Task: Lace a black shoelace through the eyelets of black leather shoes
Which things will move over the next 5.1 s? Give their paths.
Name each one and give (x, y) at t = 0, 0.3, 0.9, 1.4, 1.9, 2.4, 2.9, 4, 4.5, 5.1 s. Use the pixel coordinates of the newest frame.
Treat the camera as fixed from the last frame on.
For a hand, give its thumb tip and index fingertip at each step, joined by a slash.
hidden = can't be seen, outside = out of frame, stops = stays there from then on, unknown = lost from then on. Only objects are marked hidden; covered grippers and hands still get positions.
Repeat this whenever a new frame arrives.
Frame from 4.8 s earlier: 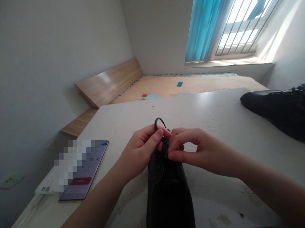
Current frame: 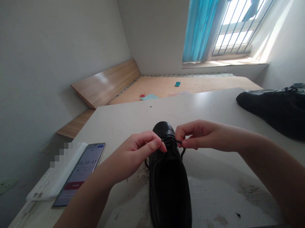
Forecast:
black shoelace: (170, 141) (167, 139) stops
left hand: (162, 139)/(165, 154) (165, 138)/(168, 141) (168, 135)/(167, 134) (169, 136)/(157, 138) (166, 132)/(168, 133) (166, 133)/(170, 131) (170, 134)/(164, 134) (170, 134)/(169, 140) (168, 131)/(165, 143) (171, 136)/(167, 136)
right hand: (178, 145)/(181, 148) (172, 139)/(171, 140) (164, 138)/(166, 140) (169, 135)/(172, 142) (167, 133)/(168, 142) (167, 134)/(167, 143) (164, 138)/(168, 145) (166, 137)/(173, 138) (166, 138)/(171, 143) (169, 137)/(169, 139)

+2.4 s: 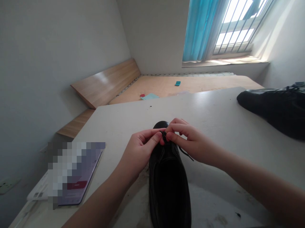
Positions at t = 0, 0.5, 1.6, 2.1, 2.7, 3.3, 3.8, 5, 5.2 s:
black shoelace: (164, 137) (163, 138) (166, 137) (163, 138) (165, 138) (165, 139) (166, 140) (169, 143) (168, 142)
left hand: (166, 133)/(169, 131) (169, 134)/(164, 134) (169, 134)/(168, 140) (167, 131)/(165, 143) (170, 136)/(166, 136) (162, 140)/(166, 137) (159, 140)/(163, 140) (164, 143)/(169, 141) (165, 142)/(164, 142)
right hand: (166, 134)/(167, 143) (163, 138)/(168, 145) (165, 136)/(172, 138) (165, 138)/(170, 143) (168, 137)/(168, 139) (166, 140)/(167, 142) (171, 138)/(171, 144) (167, 140)/(171, 145) (168, 141)/(175, 147)

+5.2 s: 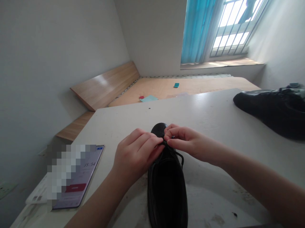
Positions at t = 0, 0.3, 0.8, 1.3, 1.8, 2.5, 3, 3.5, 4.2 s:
black shoelace: (166, 144) (167, 144) (165, 142) (163, 141) (163, 141) (160, 142) stops
left hand: (162, 144)/(162, 144) (163, 145)/(157, 149) (155, 145)/(152, 150) (153, 145)/(151, 150) (153, 146)/(148, 152) (153, 146)/(148, 157) (153, 147)/(146, 155) (152, 146)/(144, 155) (152, 147)/(144, 154)
right hand: (165, 143)/(172, 148) (168, 141)/(172, 146) (173, 140)/(176, 142) (171, 139)/(172, 142) (172, 137)/(172, 141) (161, 142)/(175, 146) (163, 144)/(175, 148) (161, 145)/(176, 147) (164, 143)/(175, 147)

